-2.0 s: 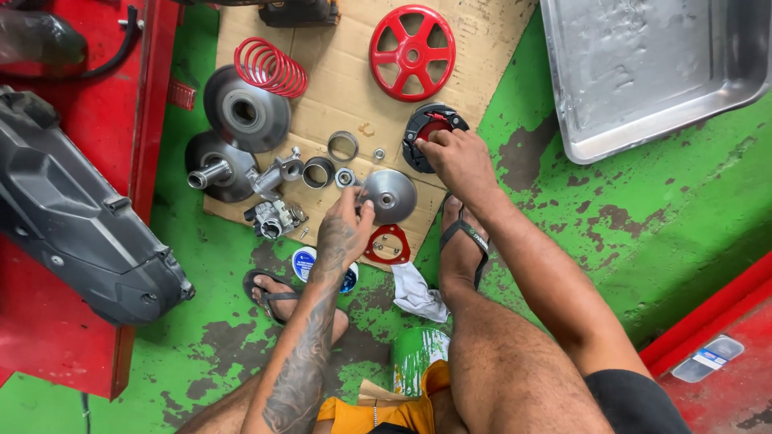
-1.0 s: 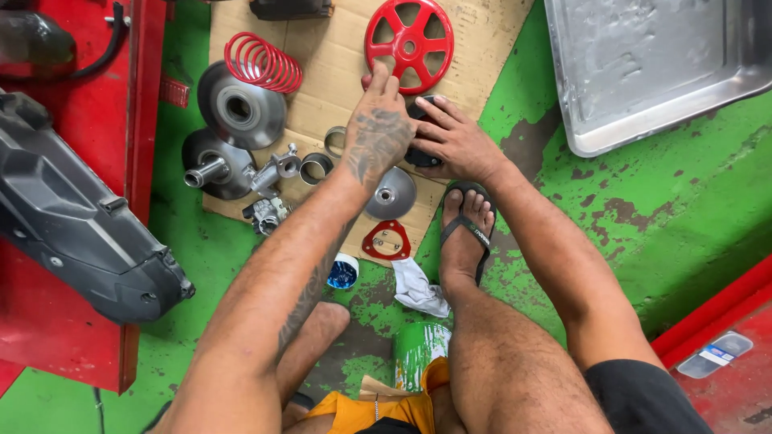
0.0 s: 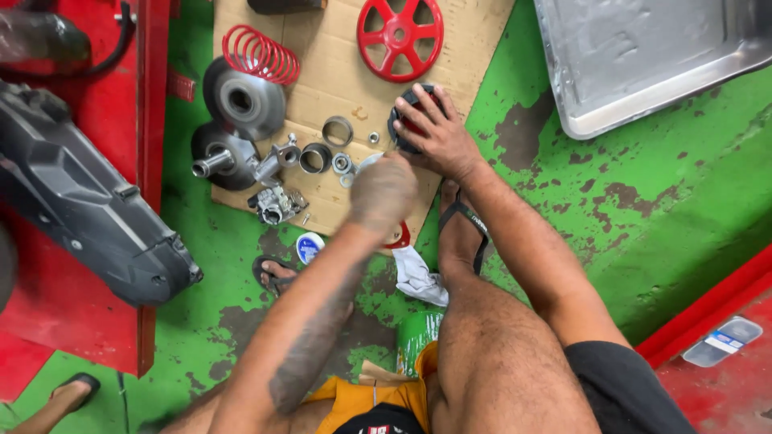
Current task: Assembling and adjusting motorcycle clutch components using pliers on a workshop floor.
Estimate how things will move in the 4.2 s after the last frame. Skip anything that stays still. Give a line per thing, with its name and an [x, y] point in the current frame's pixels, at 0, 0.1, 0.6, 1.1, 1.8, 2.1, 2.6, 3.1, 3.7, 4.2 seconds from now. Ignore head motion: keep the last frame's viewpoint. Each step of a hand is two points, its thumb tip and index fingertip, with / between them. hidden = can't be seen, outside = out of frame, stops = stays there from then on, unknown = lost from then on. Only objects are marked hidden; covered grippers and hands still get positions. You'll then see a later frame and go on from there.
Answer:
red-handled screwdriver: hidden hidden [377, 134] [385, 125] [422, 138] [422, 141] [375, 287] [384, 274] stops
red triangular clutch plate: [397, 235] [397, 235] [397, 235] [397, 235] [397, 235] [397, 235] [397, 235] [397, 235] [391, 228] [376, 231]
left hand: [397, 167]/[394, 168] [377, 172]/[385, 177] [399, 129]/[393, 109] [408, 122]/[405, 102] [452, 133]/[451, 110] [438, 152]/[440, 136] [387, 281]/[374, 290] [386, 235]/[380, 226] [388, 224]/[378, 217] [366, 231]/[364, 220]
right hand: [401, 150]/[394, 126] [397, 150]/[394, 126] [416, 156]/[434, 77] [418, 158]/[434, 79] [436, 157]/[454, 72] [436, 160]/[450, 74] [402, 228]/[408, 223] [409, 220]/[427, 220] stops

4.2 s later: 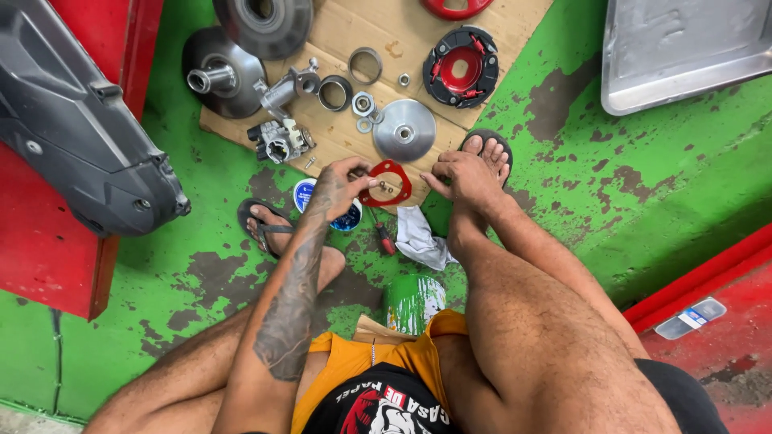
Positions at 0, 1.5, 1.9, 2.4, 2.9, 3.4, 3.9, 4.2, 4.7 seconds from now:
red triangular clutch plate: [386, 184] [473, 98] [465, 69] [463, 61] [458, 68] [459, 78] [461, 79] [454, 100] [451, 76]
left hand: [374, 184]/[373, 173] [440, 102]/[457, 110] [422, 87]/[437, 67] [440, 76]/[421, 57] [437, 81]/[417, 68] [443, 83]/[416, 60] [451, 91]/[433, 59] [457, 127]/[449, 80] [299, 212]/[288, 202]
right hand: [424, 177]/[441, 182] [503, 99]/[512, 65] [494, 56]/[501, 34] [484, 56]/[491, 38] [467, 84]/[488, 47] [468, 97]/[491, 61] [481, 69]/[499, 64] [467, 77]/[482, 78] [492, 164]/[489, 162]

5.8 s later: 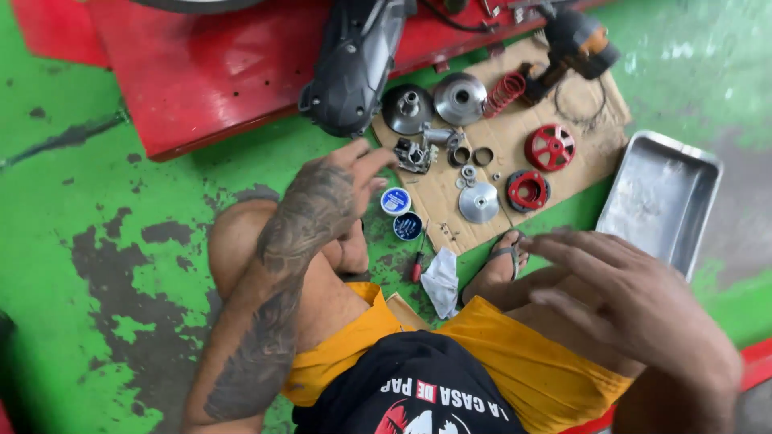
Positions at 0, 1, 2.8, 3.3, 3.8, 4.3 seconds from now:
left hand: [378, 185]/[391, 166] [411, 181]/[397, 181] [329, 239]/[331, 243] unknown

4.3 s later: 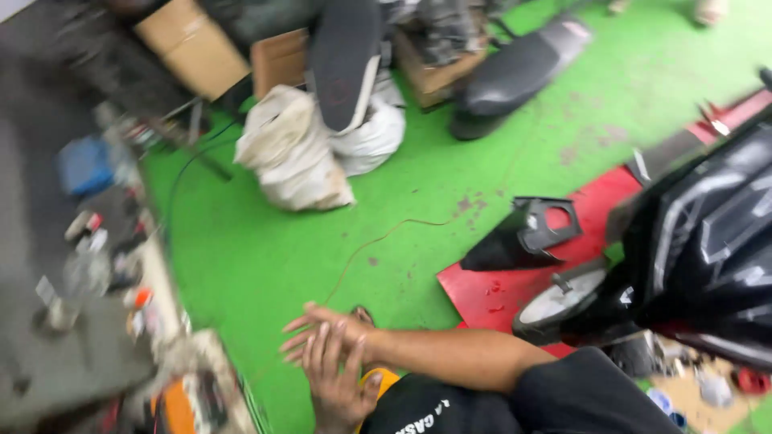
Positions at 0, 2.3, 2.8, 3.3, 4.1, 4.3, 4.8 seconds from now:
orange-handled pliers: [714, 121] [714, 121] [657, 45] [596, 3] [481, 173] [530, 228] outside
left hand: [371, 371]/[358, 334] [686, 109]/[692, 110] [645, 47]/[637, 56] [568, 1]/[572, 2] [463, 168]/[463, 179] [491, 230]/[494, 242] outside

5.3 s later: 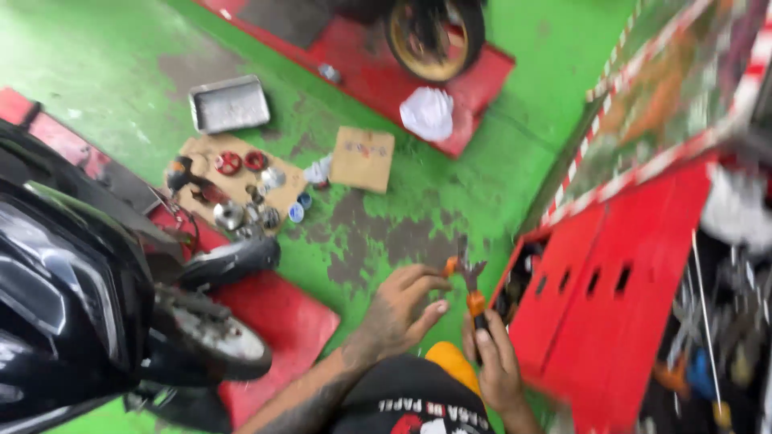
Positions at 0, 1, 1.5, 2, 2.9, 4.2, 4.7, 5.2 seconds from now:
orange-handled pliers: [470, 287] [273, 90] [226, 153] [270, 180] [231, 183] [319, 258] [358, 250] [327, 235]
left hand: [444, 305]/[448, 284] [270, 85]/[273, 93] [228, 151]/[234, 151] [266, 181]/[270, 178] [240, 172]/[244, 176] [320, 240]/[318, 249] [334, 240]/[341, 248] [316, 256]/[312, 253]
right hand: [480, 333]/[461, 326] [282, 67]/[272, 97] [256, 7]/[251, 22] [223, 144]/[227, 147] [273, 187]/[272, 192] [150, 195]/[142, 197] unknown

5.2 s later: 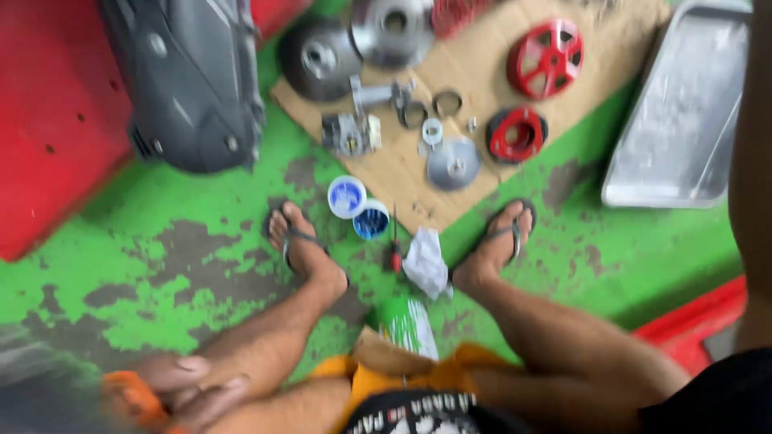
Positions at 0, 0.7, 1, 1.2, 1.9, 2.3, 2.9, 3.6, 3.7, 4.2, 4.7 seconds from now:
red triangular clutch plate: [517, 135] [517, 135] [517, 135] [517, 135] [523, 127] [549, 136] [549, 136] [520, 134] [520, 133] [536, 139] [536, 139]
black and red clutch shoe assembly: [517, 135] [517, 135] [517, 135] [517, 135] [523, 128] [547, 135] [547, 135] [519, 135] [519, 133] [533, 139] [533, 139]
orange-handled pliers: [127, 398] [320, 340] [377, 243] [449, 199] [482, 162] [476, 137] [471, 131] [465, 156] [458, 178] [503, 100] [458, 158]
small steel socket: hidden hidden [454, 226] [496, 160] [493, 133] [529, 160] [547, 143] [490, 135] [490, 133] [554, 163] [529, 130]
left hand: [27, 371]/[82, 329] [381, 375]/[361, 334] [398, 283]/[393, 254] [455, 231]/[453, 222] [483, 184]/[475, 178] [488, 169]/[475, 165] [479, 163]/[474, 156] [463, 182]/[449, 182] [473, 185]/[464, 181] [509, 137]/[496, 151] [468, 185]/[467, 185]

